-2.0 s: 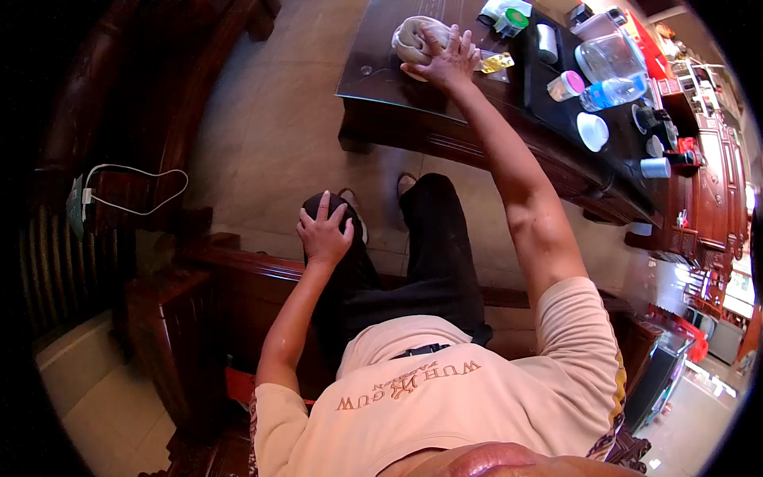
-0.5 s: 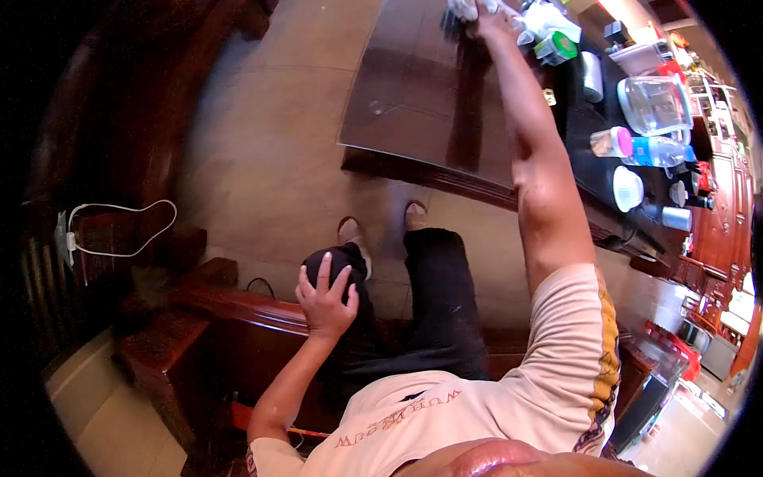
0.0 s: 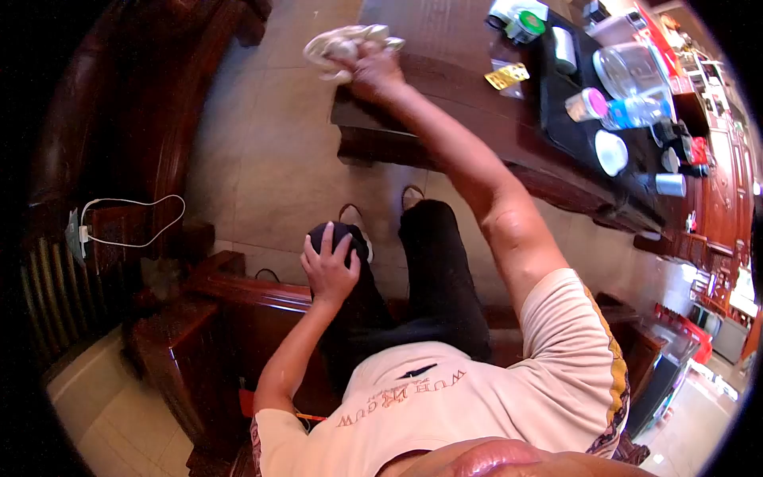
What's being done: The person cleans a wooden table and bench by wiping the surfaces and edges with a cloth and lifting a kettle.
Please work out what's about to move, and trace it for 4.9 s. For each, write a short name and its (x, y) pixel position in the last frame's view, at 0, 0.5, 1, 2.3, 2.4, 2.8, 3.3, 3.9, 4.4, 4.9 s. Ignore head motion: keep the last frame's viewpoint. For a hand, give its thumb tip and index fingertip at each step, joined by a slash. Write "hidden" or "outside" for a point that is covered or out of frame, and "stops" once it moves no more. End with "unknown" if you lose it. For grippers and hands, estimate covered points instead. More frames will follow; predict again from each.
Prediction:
white cleaning cloth: (346, 48) (513, 155) (535, 174) (543, 200) (513, 189) (477, 180) (556, 200) (593, 194) (507, 158) (430, 63)
right hand: (343, 77)/(328, 60) (523, 164)/(519, 146) (523, 190)/(539, 170) (525, 185)/(539, 176) (495, 176)/(506, 166) (448, 183)/(466, 171) (541, 220)/(569, 201) (597, 205)/(600, 187) (519, 171)/(520, 148) (424, 80)/(449, 58)

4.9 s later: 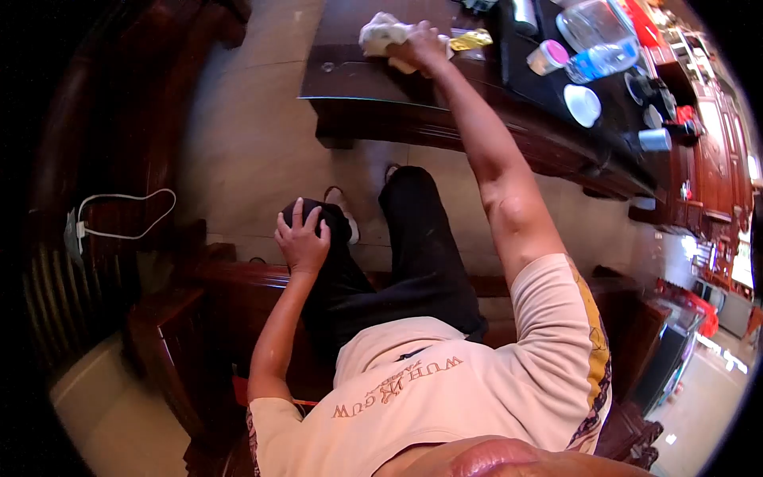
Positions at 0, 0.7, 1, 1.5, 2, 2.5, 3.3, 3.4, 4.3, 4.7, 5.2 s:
white cleaning cloth: (391, 38) (309, 74) (360, 87) (386, 79) (384, 75) (404, 91) hidden hidden (420, 93) (412, 82) (388, 72)
left hand: (320, 223)/(316, 208) (320, 220)/(315, 208) (318, 223)/(312, 211) (349, 224)/(343, 208) outside outside outside outside outside outside (495, 402)/(518, 407)
right hand: (386, 53)/(409, 33) (312, 97)/(314, 64) (371, 107)/(369, 72) (393, 111)/(392, 65) (393, 93)/(394, 61) (396, 110)/(396, 67) (394, 112)/(396, 66) (394, 110)/(398, 65) (383, 106)/(385, 63) (384, 98)/(386, 57) (391, 96)/(396, 56)

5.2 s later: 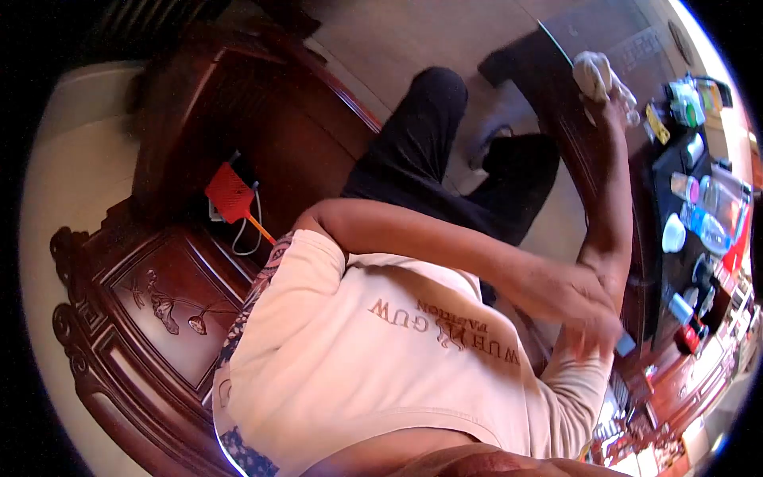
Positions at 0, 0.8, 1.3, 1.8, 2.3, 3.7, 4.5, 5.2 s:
white cleaning cloth: (598, 79) (605, 72) (582, 32) (572, 48) (625, 162) (641, 257) (550, 262) (569, 303)
left hand: (608, 337)/(597, 361) (470, 100)/(459, 70) (477, 99)/(464, 72) (473, 96)/(463, 72) (472, 95)/(460, 71) (469, 92)/(458, 70) (495, 107)/(488, 82) (517, 120)/(515, 96)
right hand: (585, 92)/(612, 78) (598, 83)/(615, 74) (568, 38)/(592, 30) (559, 60)/(576, 42) (625, 178)/(637, 163) (640, 270)/(652, 261) (572, 266)/(565, 258) (588, 316)/(596, 324)

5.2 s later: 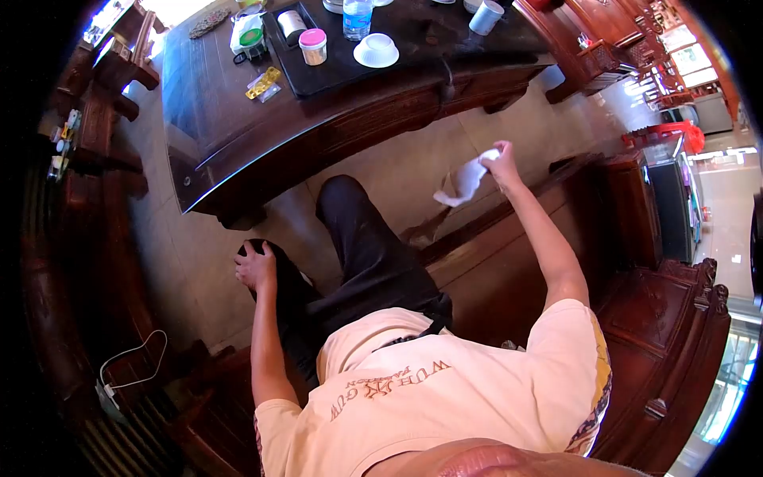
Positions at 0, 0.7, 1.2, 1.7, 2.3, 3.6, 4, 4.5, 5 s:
white cleaning cloth: (463, 182) (445, 117) (446, 117) (445, 122) (444, 124) (444, 188) (443, 198) (460, 195) (458, 159)
left hand: (263, 243)/(244, 241) (263, 241)/(244, 238) (263, 239)/(244, 236) (265, 238)/(246, 235) (267, 237)/(247, 233) (342, 231)/(320, 208) (435, 211)/(434, 197) (448, 213)/(456, 201) (454, 177)/(455, 166)
right hand: (480, 159)/(493, 145) (454, 77)/(455, 68) (460, 71)/(461, 62) (457, 71)/(457, 70) (451, 78)/(457, 76) (459, 156)/(463, 136) (456, 187)/(451, 181) (491, 209)/(494, 216) (491, 212)/(493, 216)

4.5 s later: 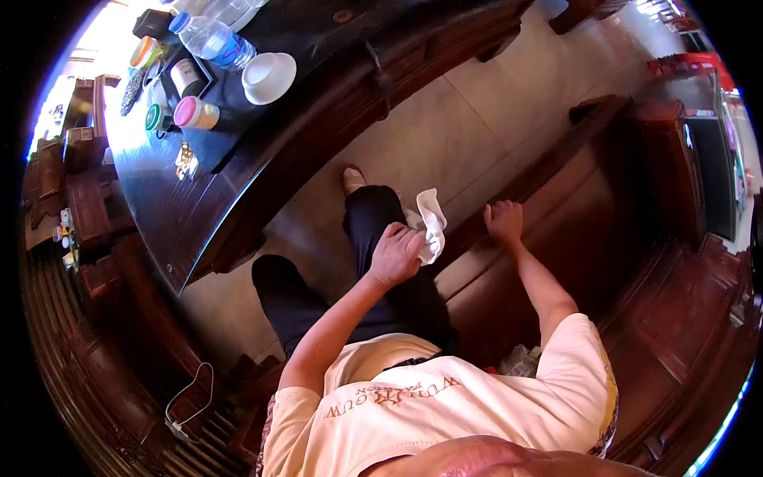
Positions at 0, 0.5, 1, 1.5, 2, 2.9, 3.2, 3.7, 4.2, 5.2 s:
white cleaning cloth: (429, 227) (420, 179) (407, 195) (383, 201) (372, 202) stops
glass kettle with white handle and lid: (232, 11) (232, 11) (232, 11) (232, 11) outside (457, 57) (453, 78) (442, 74) (447, 68) (435, 63)
left hand: (417, 252)/(422, 239) (417, 205)/(416, 192) (407, 219)/(404, 212) (391, 226)/(385, 216) (383, 225)/(374, 218) (387, 225)/(379, 219) (387, 225)/(377, 222) stops
right hand: (487, 208)/(494, 215) (488, 211)/(493, 213) (491, 210)/(495, 212) (335, 13)/(346, 10) outside (476, 21)/outside (468, 52)/(432, 20) (443, 43)/(412, 21) (438, 34)/(407, 15) (466, 30)/outside

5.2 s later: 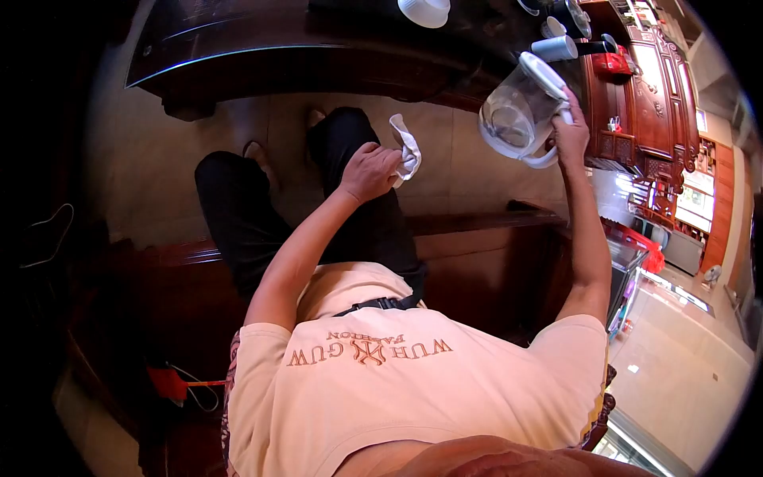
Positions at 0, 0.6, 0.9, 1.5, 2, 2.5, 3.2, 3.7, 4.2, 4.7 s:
white cleaning cloth: (407, 149) (406, 150) (407, 149) (395, 152) (464, 115) (460, 110) (460, 106) (453, 109) (453, 107) (465, 104)
glass kettle with white handle and lid: (523, 111) outside outside hidden hidden hidden hidden hidden hidden hidden
left hand: (397, 169)/(395, 163) (396, 170)/(398, 160) (397, 168)/(399, 158) (395, 171)/(400, 159) (410, 167)/(408, 161) (408, 163)/(409, 160) (409, 166)/(411, 163) (407, 165)/(410, 162) stops
right hand: (557, 116)/(565, 88) outside outside (389, 149)/(390, 142) (521, 94)/(514, 91) (496, 79)/(495, 67) (468, 84)/(468, 62) (479, 93)/(474, 68) (473, 70)/(472, 54) (497, 81)/(490, 63)

